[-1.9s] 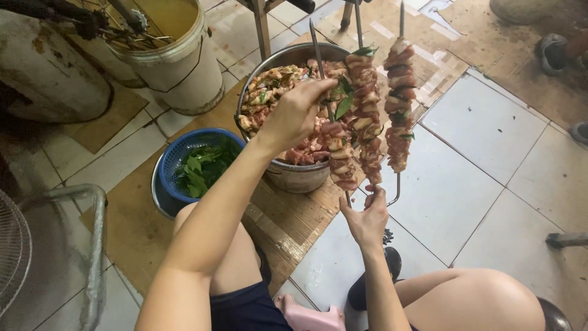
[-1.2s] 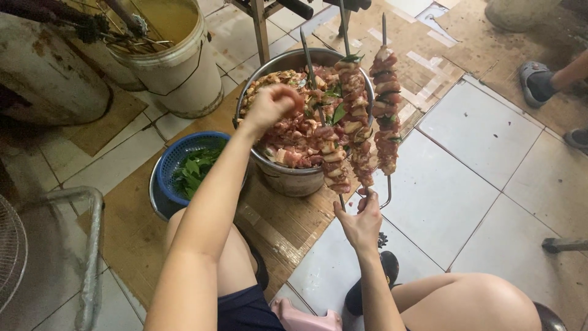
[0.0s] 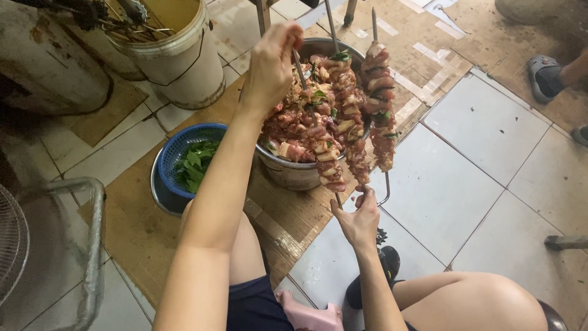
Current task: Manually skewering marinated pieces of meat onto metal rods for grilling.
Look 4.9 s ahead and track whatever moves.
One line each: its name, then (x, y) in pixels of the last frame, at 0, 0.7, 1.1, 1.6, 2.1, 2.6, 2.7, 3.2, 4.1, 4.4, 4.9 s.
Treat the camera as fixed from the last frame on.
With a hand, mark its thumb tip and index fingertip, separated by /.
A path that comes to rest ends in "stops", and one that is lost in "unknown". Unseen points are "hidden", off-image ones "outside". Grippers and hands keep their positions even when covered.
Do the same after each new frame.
three-pronged metal skewer with meat: (350, 118) (371, 115) (368, 115) (358, 118) (364, 116) (362, 115) (369, 112) (351, 116) (363, 116) (399, 107) (380, 112)
reddish marinated meat piece: (293, 39) (331, 77) (329, 78) (317, 82) hidden hidden hidden hidden hidden hidden hidden
pale fatty meat piece: hidden hidden (312, 87) (299, 36) (317, 39) (324, 74) (332, 68) hidden hidden hidden hidden
marinated meat piece: hidden hidden hidden hidden hidden hidden hidden (304, 51) (317, 42) (368, 60) (347, 65)
left hand: (292, 40)/(303, 37) (305, 85)/(311, 86) (311, 79)/(309, 78) (299, 26)/(310, 26) (319, 33)/(327, 38) (314, 95)/(324, 84) (315, 101)/(323, 90) (298, 46)/(310, 38) (323, 46)/(333, 43) (345, 85)/(339, 66) (347, 103)/(339, 109)
right hand: (333, 202)/(359, 190) (343, 197)/(369, 189) (342, 197)/(367, 188) (337, 199)/(362, 190) (339, 196)/(365, 187) (341, 197)/(365, 190) (343, 196)/(366, 190) (334, 199)/(357, 189) (339, 198)/(364, 188) (357, 195)/(382, 188) (350, 197)/(373, 189)

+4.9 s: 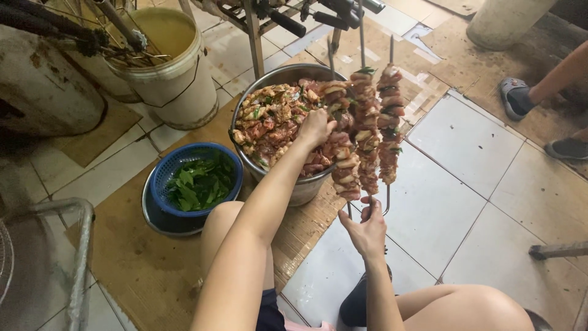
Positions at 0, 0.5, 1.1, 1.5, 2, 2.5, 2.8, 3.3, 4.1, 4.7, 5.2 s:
three-pronged metal skewer with meat: (367, 131) (362, 134) (361, 134) (348, 137) (348, 137) (362, 131) (360, 134) (351, 136) (344, 138) (346, 137) (366, 133)
marinated meat piece: (334, 89) (329, 90) (326, 91) (307, 97) (308, 100) (328, 90) (326, 93) (313, 98) (306, 102) (306, 101) hidden
small green leaf: hidden hidden (312, 80) (294, 60) (297, 70) (326, 81) (324, 85) (311, 90) (303, 94) (304, 93) hidden
reddish marinated meat piece: hidden hidden hidden hidden hidden hidden (282, 128) (287, 92) (287, 58) (296, 56) (331, 106)
left hand: (336, 124)/(328, 129) (335, 121)/(323, 117) (306, 91)/(312, 88) (285, 49)/(293, 50) (292, 61)/(306, 61) (286, 137)/(278, 131) (281, 132)/(277, 131) (285, 80)/(293, 86) (288, 57)/(293, 48) (291, 54)/(303, 46) (325, 115)/(338, 97)
right hand: (341, 212)/(363, 205) (340, 215)/(361, 205) (340, 215)/(362, 205) (332, 218)/(355, 206) (332, 219)/(355, 207) (336, 217)/(359, 208) (337, 217)/(360, 208) (334, 219)/(356, 208) (331, 220)/(354, 208) (330, 220)/(353, 208) (338, 213)/(365, 206)

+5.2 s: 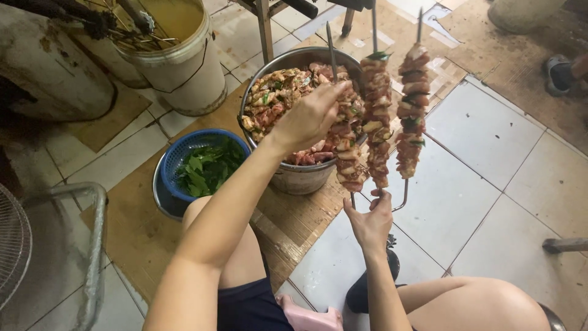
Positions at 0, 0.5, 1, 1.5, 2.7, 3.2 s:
three-pronged metal skewer with meat: (377, 120) (373, 121) (384, 118) (407, 117) (374, 120) (359, 123)
reddish marinated meat piece: (341, 90) (337, 96) (346, 96) (374, 95) (338, 99) (322, 105)
folded green leaf: hidden hidden hidden (341, 96) (294, 48) (307, 32)
left hand: (334, 99)/(348, 81) (337, 85)/(347, 98) (349, 121)/(353, 123) (344, 112)/(334, 111) (291, 50)/(296, 47) (298, 29)/(304, 19)
right hand: (345, 201)/(374, 195) (341, 198)/(372, 196) (347, 197)/(378, 195) (357, 199)/(386, 196) (343, 202)/(369, 197) (336, 204)/(363, 196)

